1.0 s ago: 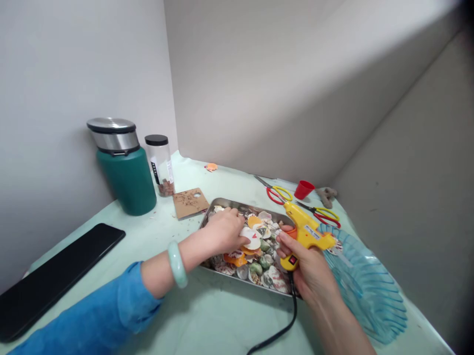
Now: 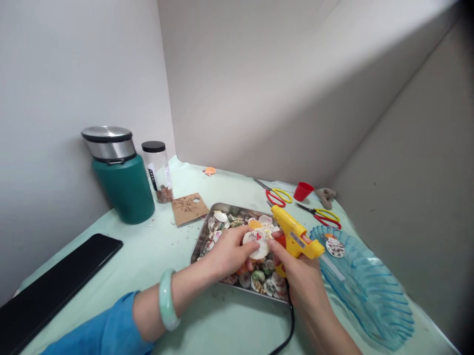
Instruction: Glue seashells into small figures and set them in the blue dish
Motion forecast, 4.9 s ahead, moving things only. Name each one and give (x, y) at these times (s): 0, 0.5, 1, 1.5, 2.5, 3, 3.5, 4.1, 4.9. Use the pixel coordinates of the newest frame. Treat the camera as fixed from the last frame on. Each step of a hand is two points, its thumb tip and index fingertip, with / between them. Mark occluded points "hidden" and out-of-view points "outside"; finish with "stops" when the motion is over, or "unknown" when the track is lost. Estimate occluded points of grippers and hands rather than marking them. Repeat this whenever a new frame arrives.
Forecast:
white seashell figure with red mark: (256, 245) (257, 249) (258, 252) (257, 253) (247, 236) (245, 231) (243, 228) (245, 230) (248, 232)
left hand: (262, 244)/(260, 245) (264, 241)/(260, 246) (265, 239)/(261, 248) (267, 238)/(263, 244) (248, 222)/(246, 225) (244, 217)/(239, 219) (243, 216)/(238, 219) (244, 216)/(243, 219) (242, 220)/(242, 218)
right hand: (270, 237)/(275, 234) (272, 240)/(278, 233) (271, 242)/(277, 236) (273, 241)/(276, 236) (278, 245)/(280, 253) (276, 248)/(280, 258) (279, 247)/(285, 262) (274, 251)/(280, 263) (276, 248)/(284, 265)

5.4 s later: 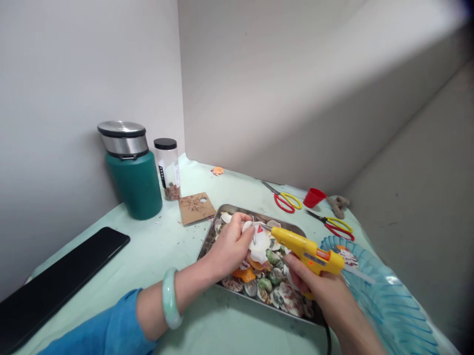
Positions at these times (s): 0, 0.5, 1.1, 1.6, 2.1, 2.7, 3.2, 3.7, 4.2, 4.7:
white seashell figure with red mark: (256, 237) (258, 237) (259, 237) (254, 232) (252, 232) (249, 231) (249, 232) (249, 231) stops
right hand: (285, 256)/(293, 273) (282, 256)/(285, 263) (282, 256)/(286, 267) (284, 256)/(296, 278) (285, 256)/(298, 277) (285, 258)/(297, 280) (284, 260)/(294, 278) (284, 259)/(294, 278) (283, 260)/(295, 279) (282, 261)/(290, 274)

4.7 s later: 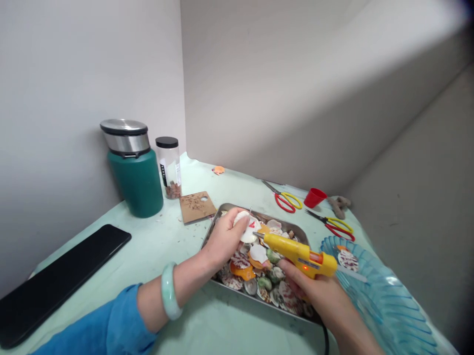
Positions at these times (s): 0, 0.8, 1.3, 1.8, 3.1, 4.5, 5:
white seashell figure with red mark: (247, 227) (254, 235) (253, 235) (253, 235) (253, 235) (246, 227) (246, 227)

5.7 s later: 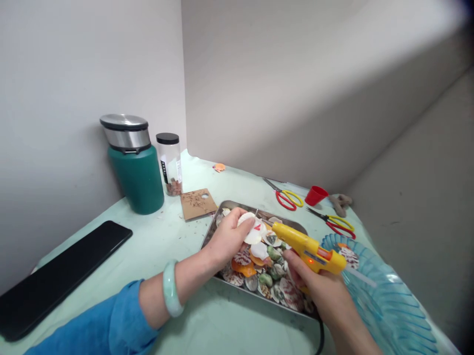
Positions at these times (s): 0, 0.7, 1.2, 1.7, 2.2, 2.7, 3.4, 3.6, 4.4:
yellow hot glue gun: (311, 251) (321, 247) (318, 246) (314, 248) (320, 243) (316, 246) (311, 247) stops
white seashell figure with red mark: (252, 229) (269, 249) (270, 264) (268, 263) (263, 251) (269, 255) (267, 254) stops
left hand: (256, 218)/(252, 222) (274, 255)/(271, 259) (278, 255)/(272, 263) (275, 249)/(269, 261) (276, 241)/(268, 242) (279, 239)/(266, 239) (283, 249)/(280, 248) (282, 249)/(280, 244) (278, 243)/(273, 245)
right hand: (285, 251)/(293, 267) (291, 246)/(296, 244) (289, 248)/(294, 243) (286, 253)/(290, 247) (294, 244)/(296, 243) (285, 250)/(292, 243) (282, 251)/(288, 243) (282, 252)/(287, 243) (280, 253)/(283, 250)

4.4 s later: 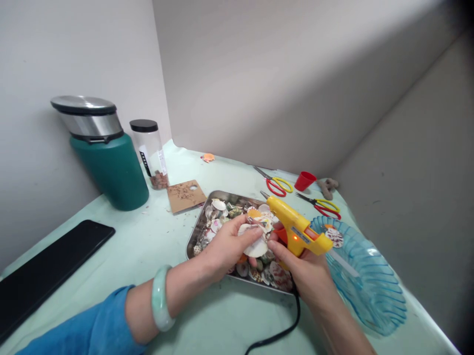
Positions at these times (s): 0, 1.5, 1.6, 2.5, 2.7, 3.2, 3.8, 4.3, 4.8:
left hand: (267, 229)/(263, 231) (272, 238)/(267, 238) (273, 239)/(267, 237) (269, 238)/(270, 239) (268, 237)/(269, 239) (264, 224)/(264, 232) (265, 227)/(260, 230) stops

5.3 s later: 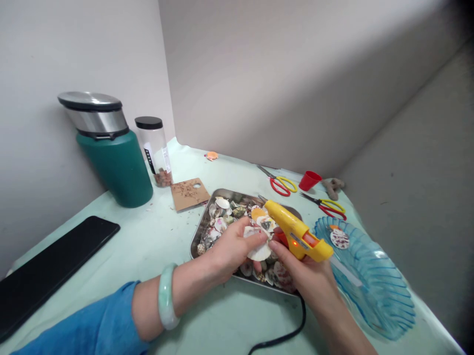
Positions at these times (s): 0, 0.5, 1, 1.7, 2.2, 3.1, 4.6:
white seashell figure with red mark: (258, 245) (258, 244) (261, 242) (260, 244) (260, 245) (258, 246) (265, 266)
left hand: (273, 233)/(266, 233) (269, 226)/(265, 231) (270, 231)/(268, 231) (270, 223)/(263, 235) (270, 224)/(263, 235) (275, 233)/(260, 235) (259, 252)/(257, 253)
right hand: (272, 240)/(274, 235) (271, 241)/(272, 236) (276, 237)/(279, 229) (274, 242)/(278, 230) (275, 241)/(278, 233) (277, 236)/(278, 230) (279, 234)/(282, 230)

